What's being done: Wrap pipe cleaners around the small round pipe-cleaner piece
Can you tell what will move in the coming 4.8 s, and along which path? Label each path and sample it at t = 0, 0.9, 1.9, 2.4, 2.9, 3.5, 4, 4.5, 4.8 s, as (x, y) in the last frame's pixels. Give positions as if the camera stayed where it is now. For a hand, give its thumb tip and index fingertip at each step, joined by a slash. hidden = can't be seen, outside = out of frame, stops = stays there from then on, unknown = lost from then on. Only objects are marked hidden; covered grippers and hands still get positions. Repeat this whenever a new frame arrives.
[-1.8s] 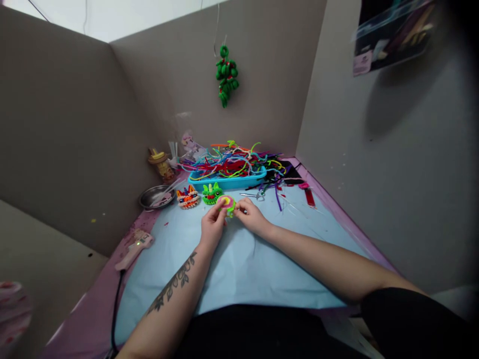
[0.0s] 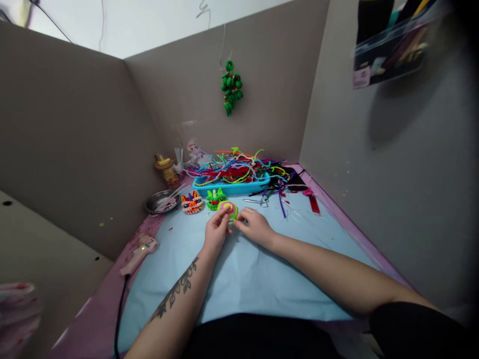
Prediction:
right hand: (235, 221)/(238, 224) (240, 213)/(240, 214) (240, 213)/(240, 209) (240, 213)/(240, 213) (240, 211)/(242, 216) (236, 214)/(237, 220) stops

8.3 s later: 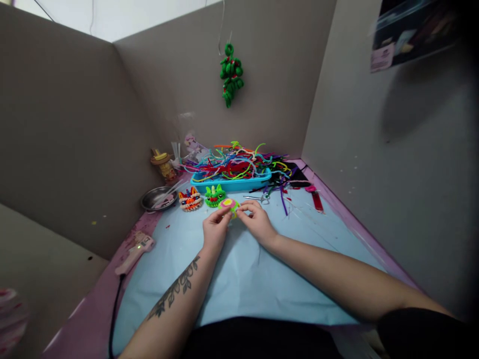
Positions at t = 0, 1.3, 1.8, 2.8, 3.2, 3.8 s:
right hand: (239, 212)/(237, 212) (238, 214)/(231, 210) (237, 212)/(234, 213) (237, 213)/(233, 209) (239, 207)/(238, 211) (243, 203)/(242, 208)

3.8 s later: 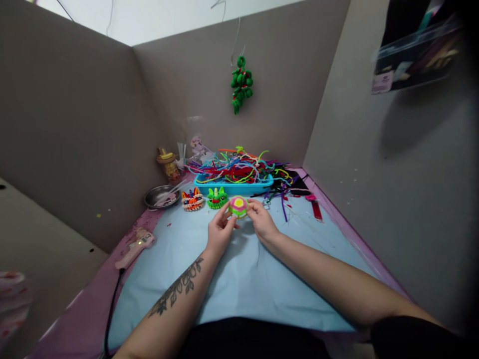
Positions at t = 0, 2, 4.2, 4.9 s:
round green, pink and yellow pipe-cleaner piece: (238, 206) (212, 211) stops
left hand: (238, 218)/(231, 203) (214, 212)/(207, 203) (202, 189)/(209, 186) (196, 171)/(197, 173)
right hand: (246, 206)/(245, 211) (244, 215)/(242, 213) (248, 178)/(242, 173) (239, 171)/(231, 169)

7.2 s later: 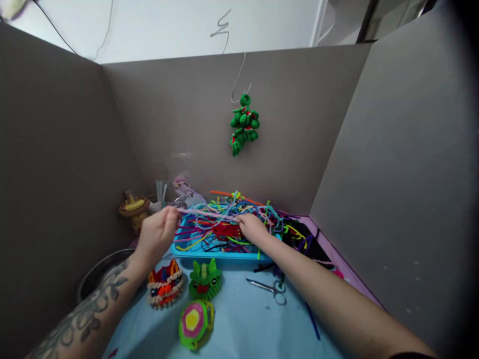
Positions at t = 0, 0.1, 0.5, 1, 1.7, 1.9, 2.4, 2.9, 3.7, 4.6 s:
pale pink pipe cleaner: (208, 213) (185, 202) (191, 221) (204, 307) (250, 326) (248, 329) (248, 327) (243, 341) (283, 347) outside
left hand: (175, 213)/(179, 223) (150, 207)/(158, 217) (139, 230)/(151, 240) (121, 341)/(143, 344) outside/(189, 339) outside/(181, 347) outside/(180, 343) outside/(169, 352) outside/(232, 351) (181, 346)/(179, 320)
right hand: (239, 220)/(236, 223) (239, 218)/(237, 223) (244, 237)/(237, 231) (254, 310)/(245, 302) (310, 322)/(308, 315) (312, 319)/(309, 317) (313, 317)/(310, 317) (306, 320)/(307, 324) (311, 348)/(310, 314) outside

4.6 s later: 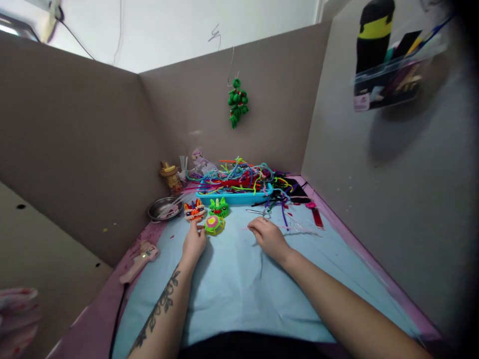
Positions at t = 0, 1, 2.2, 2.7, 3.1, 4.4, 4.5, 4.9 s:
round green, pink and yellow pipe-cleaner piece: (214, 224) (242, 223) (244, 235) (241, 233) (242, 235) (240, 228) (241, 231) (238, 227)
pale pink pipe cleaner: (288, 232) (290, 244) (286, 242) (285, 244) (289, 245) (291, 248) stops
left hand: (206, 228)/(204, 220) (238, 233)/(239, 218) (243, 232)/(244, 230) (236, 227)/(237, 229) (241, 229)/(240, 231) (240, 231)/(242, 226) (238, 229)/(242, 226) (243, 235)/(242, 229)

